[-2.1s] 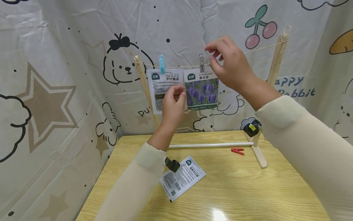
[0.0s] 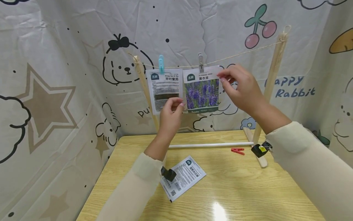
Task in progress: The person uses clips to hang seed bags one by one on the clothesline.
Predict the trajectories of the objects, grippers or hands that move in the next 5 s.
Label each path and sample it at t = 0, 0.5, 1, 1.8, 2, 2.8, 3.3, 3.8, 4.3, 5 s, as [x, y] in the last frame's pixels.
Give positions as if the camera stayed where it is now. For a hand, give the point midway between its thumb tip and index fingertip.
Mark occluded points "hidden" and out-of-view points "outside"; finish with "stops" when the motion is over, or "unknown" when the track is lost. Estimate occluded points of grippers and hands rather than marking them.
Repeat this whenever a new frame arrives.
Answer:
left hand: [183, 102] [183, 106] [184, 107] [183, 110] [183, 111] [182, 115] [183, 117] [181, 118] [181, 121] [180, 124]
right hand: [219, 78] [222, 84] [224, 88] [227, 93] [228, 95] [229, 100] [230, 103] [230, 105] [231, 108] [232, 113]

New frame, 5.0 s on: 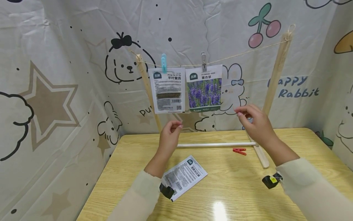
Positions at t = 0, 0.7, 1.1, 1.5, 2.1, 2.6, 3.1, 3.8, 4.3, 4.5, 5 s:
left hand: [182, 124] [181, 128] [181, 130] [181, 131] [181, 136] [181, 139] [181, 143] [182, 148] [181, 153] [181, 155] [181, 157]
right hand: [235, 113] [236, 117] [237, 120] [237, 123] [237, 127] [238, 131] [239, 133] [239, 138] [239, 142] [239, 144] [239, 147]

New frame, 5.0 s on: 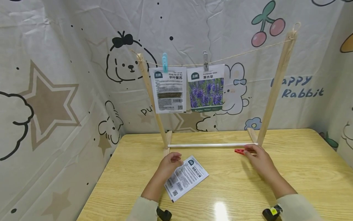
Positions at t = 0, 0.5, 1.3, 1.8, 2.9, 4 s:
left hand: [182, 157] [183, 162] [182, 165] [182, 166] [182, 169] [179, 167]
right hand: [241, 148] [243, 148] [244, 151] [244, 153] stops

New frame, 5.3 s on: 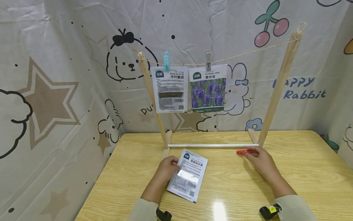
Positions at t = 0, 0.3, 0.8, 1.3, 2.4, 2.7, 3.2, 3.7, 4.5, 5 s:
white seed packet with printed text: [188, 176] [188, 174] [189, 172] [190, 170] [189, 166] [189, 164] [188, 162] [188, 161] [189, 159] [190, 159]
left hand: [180, 164] [180, 163] [181, 162] [181, 160] [180, 157] [179, 156] [178, 154] stops
right hand: [243, 150] [243, 149] [243, 149] [242, 148] [242, 147] [243, 147] [242, 147] [243, 146] [243, 145] [244, 143]

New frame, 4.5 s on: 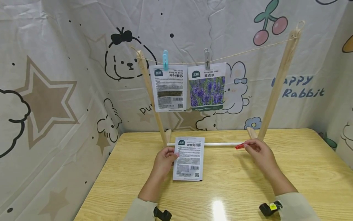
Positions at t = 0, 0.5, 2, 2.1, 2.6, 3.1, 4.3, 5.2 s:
white seed packet with printed text: [189, 158] [190, 158] [189, 154] [189, 153] [189, 151] [191, 149] [200, 145] [204, 141]
red clothespin: [241, 146] [241, 145] [245, 140] [245, 140] [245, 139] [245, 139] [248, 130] [252, 124]
left hand: [178, 151] [179, 151] [178, 148] [178, 147] [178, 146] [180, 143] [187, 139] [191, 135]
right hand: [242, 143] [243, 141] [247, 138] [247, 137] [247, 136] [247, 136] [251, 128] [255, 122]

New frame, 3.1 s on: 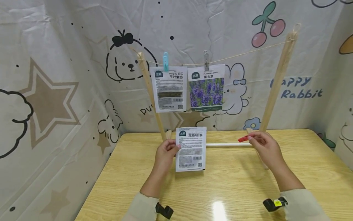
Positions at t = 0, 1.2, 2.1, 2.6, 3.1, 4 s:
white seed packet with printed text: [191, 149] [199, 145] [204, 141] [205, 139] [208, 137] [212, 135]
red clothespin: [244, 139] [247, 131] [251, 124] [251, 121] [251, 117] [253, 111]
left hand: [180, 143] [187, 139] [191, 136] [191, 133] [195, 132] [199, 129]
right hand: [246, 136] [250, 128] [254, 122] [254, 119] [254, 115] [257, 109]

